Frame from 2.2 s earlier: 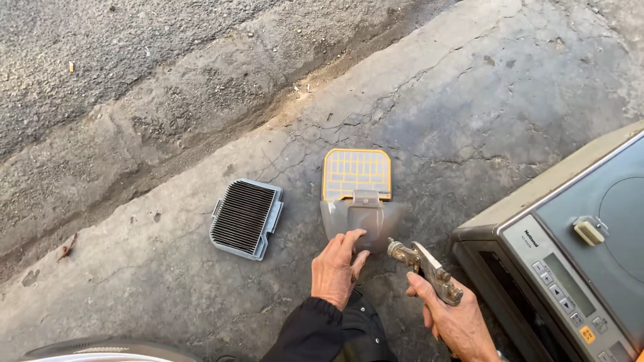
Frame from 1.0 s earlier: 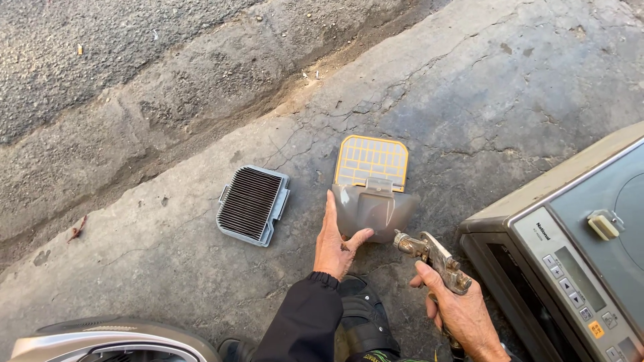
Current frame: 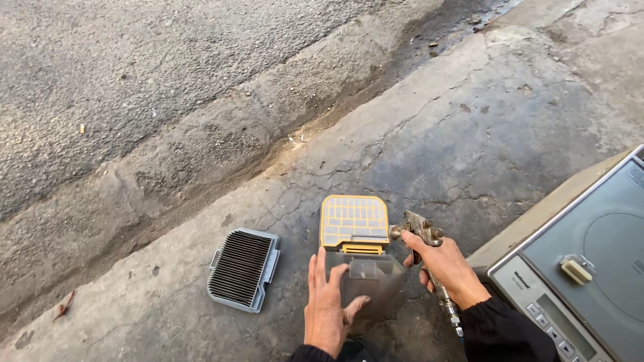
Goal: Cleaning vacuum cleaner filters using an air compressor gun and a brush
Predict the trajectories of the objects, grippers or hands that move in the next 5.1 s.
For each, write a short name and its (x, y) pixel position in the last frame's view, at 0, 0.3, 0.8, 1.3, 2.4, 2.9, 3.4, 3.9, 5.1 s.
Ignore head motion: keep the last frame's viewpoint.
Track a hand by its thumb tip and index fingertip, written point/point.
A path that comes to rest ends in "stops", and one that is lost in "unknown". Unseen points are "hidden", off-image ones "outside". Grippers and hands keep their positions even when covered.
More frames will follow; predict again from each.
metal air compressor gun: (420, 229) (416, 229) (432, 226) hidden (287, 237) (269, 256) (259, 239) (263, 239) (255, 241)
gray-framed black pleated filter: (243, 268) (243, 268) (243, 268) (243, 268) (243, 268) (243, 268) (234, 260) stops
left hand: (366, 301)/(350, 272) (362, 301)/(353, 277) (356, 294)/(351, 275) (338, 275)/(334, 264) (264, 311)/(212, 294) (232, 308)/(196, 301) (232, 303)/(202, 300) (230, 302)/(207, 296) (232, 303)/(210, 295)
right hand: (402, 233)/(404, 261) (399, 237)/(402, 258) (413, 234)/(417, 266) unknown

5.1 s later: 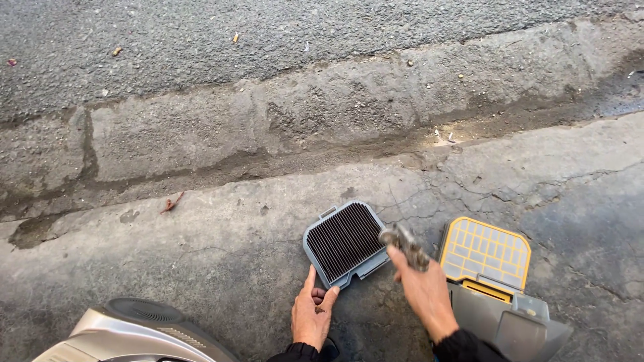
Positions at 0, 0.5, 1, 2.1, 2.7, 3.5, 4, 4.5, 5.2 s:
metal air compressor gun: (406, 245) (389, 230) (402, 271) (387, 258) (372, 248) (361, 260) (336, 235) (350, 281) (339, 275)
right hand: (392, 248)/(398, 278) (374, 232)/(383, 266) (386, 273)/(394, 308) (372, 261)/(375, 281) (360, 254)/(372, 284) (349, 266)/(362, 299) (324, 245)/(339, 272) (337, 288)/(343, 302) (331, 278)/(341, 291)

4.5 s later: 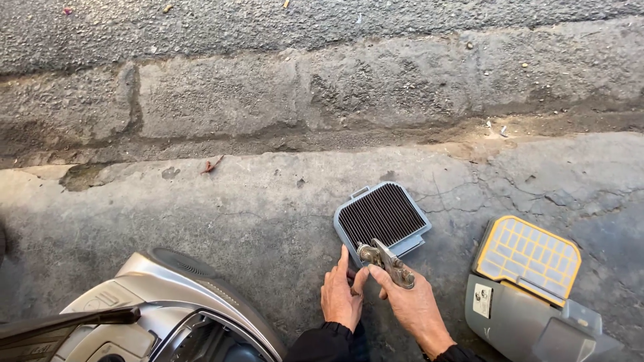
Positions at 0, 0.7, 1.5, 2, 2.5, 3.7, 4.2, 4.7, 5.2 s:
metal air compressor gun: (386, 262) (377, 254) (409, 270) (413, 298) (451, 286) (460, 307) (451, 308) (394, 304) (425, 281)
gray-framed black pleated filter: (382, 222) (380, 221) (382, 220) (385, 222) (384, 220) (364, 248) (360, 247) stops
left hand: (363, 277)/(341, 246) (360, 280)/(340, 246) (329, 226)/(335, 222) (356, 236)/(363, 229) (364, 200)/(345, 183) (389, 284)/(380, 270) (369, 295)/(367, 282) (323, 272)/(317, 266) (326, 276)/(324, 268)
right hand: (373, 267)/(377, 282) (370, 256)/(377, 271) (396, 278)/(393, 303) (407, 288)/(413, 288) (430, 295)/(444, 279) (437, 310)/(430, 326) (432, 312)/(423, 330) (379, 313)/(385, 307) (406, 286)/(409, 296)

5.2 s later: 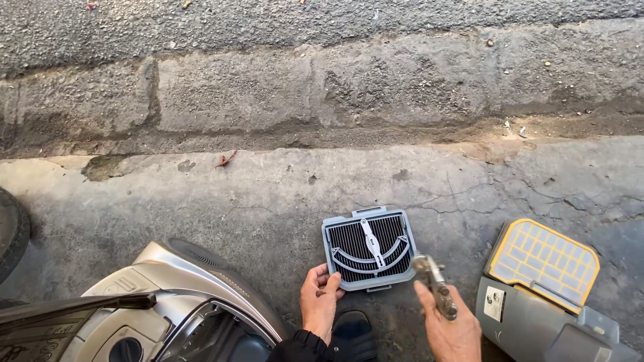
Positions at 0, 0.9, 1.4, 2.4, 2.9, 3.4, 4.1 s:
metal air compressor gun: (436, 284) (402, 311) (446, 316) (435, 315) stops
gray-framed black pleated filter: (369, 249) (373, 252) (368, 250) (396, 254) (383, 266) (379, 275) (374, 268)
left hand: (335, 274)/(333, 266) (338, 277)/(335, 270) (335, 275)/(332, 268) (361, 292)/(364, 282) (370, 273)/(366, 267) (367, 281)/(361, 274) (326, 274)/(322, 262)
right hand: (416, 288)/(419, 298) (387, 315)/(397, 342) (428, 326)/(437, 331) (403, 308)/(407, 297) (391, 324)/(399, 327) (389, 333)/(394, 321) (400, 315)/(403, 313)

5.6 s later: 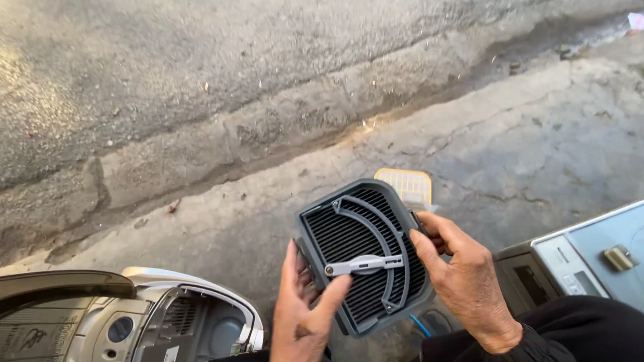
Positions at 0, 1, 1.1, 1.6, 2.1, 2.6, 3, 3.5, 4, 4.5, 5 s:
gray-framed black pleated filter: (364, 256) (367, 261) (365, 262) (364, 262) (362, 259) (360, 260) (361, 258) (362, 262) (357, 260) (352, 265) (348, 265)
left hand: (342, 281)/(293, 245) (359, 279)/(307, 248) (356, 278)/(308, 248) (346, 277)/(305, 249) (350, 277)/(303, 248) (342, 276)/(302, 249) (339, 277)/(298, 249) (342, 281)/(302, 255) (372, 273)/(357, 249) (370, 269)/(361, 263) (361, 263)/(351, 262)
right hand: (414, 239)/(417, 218) (405, 238)/(405, 228) (403, 239)/(403, 230) (400, 239)/(402, 228) (391, 242)/(395, 227) (390, 245)/(394, 229) (397, 242)/(400, 228) (397, 241)/(399, 231) (393, 245)/(396, 234) (390, 248)/(391, 235) (385, 250)/(386, 235)

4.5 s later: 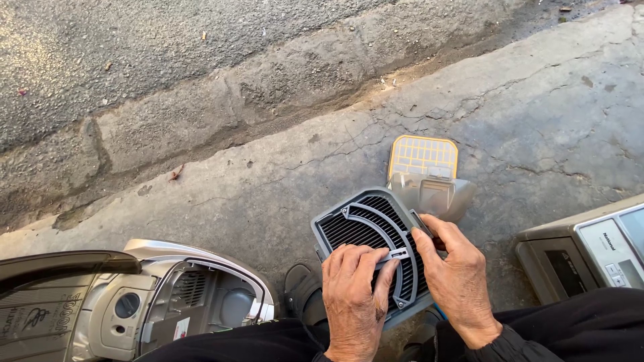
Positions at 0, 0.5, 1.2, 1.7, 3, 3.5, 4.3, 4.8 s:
gray-framed black pleated filter: (373, 252) (369, 253) (370, 255) (389, 272) (371, 240) (377, 239) (374, 243) (376, 228)
left hand: (396, 260)/(385, 252) (385, 252)/(373, 250) (379, 247)/(369, 241) (344, 229)/(351, 214) (314, 231)/(316, 211) (321, 234)/(322, 214) (319, 240)/(320, 223) (412, 294)/(428, 267)
right hand: (417, 234)/(418, 218) (411, 236)/(414, 219) (411, 233)/(413, 215) (401, 227)/(387, 211) (389, 246)/(396, 227) (378, 243)/(385, 223) (375, 244)/(379, 231) (423, 214)/(413, 205)

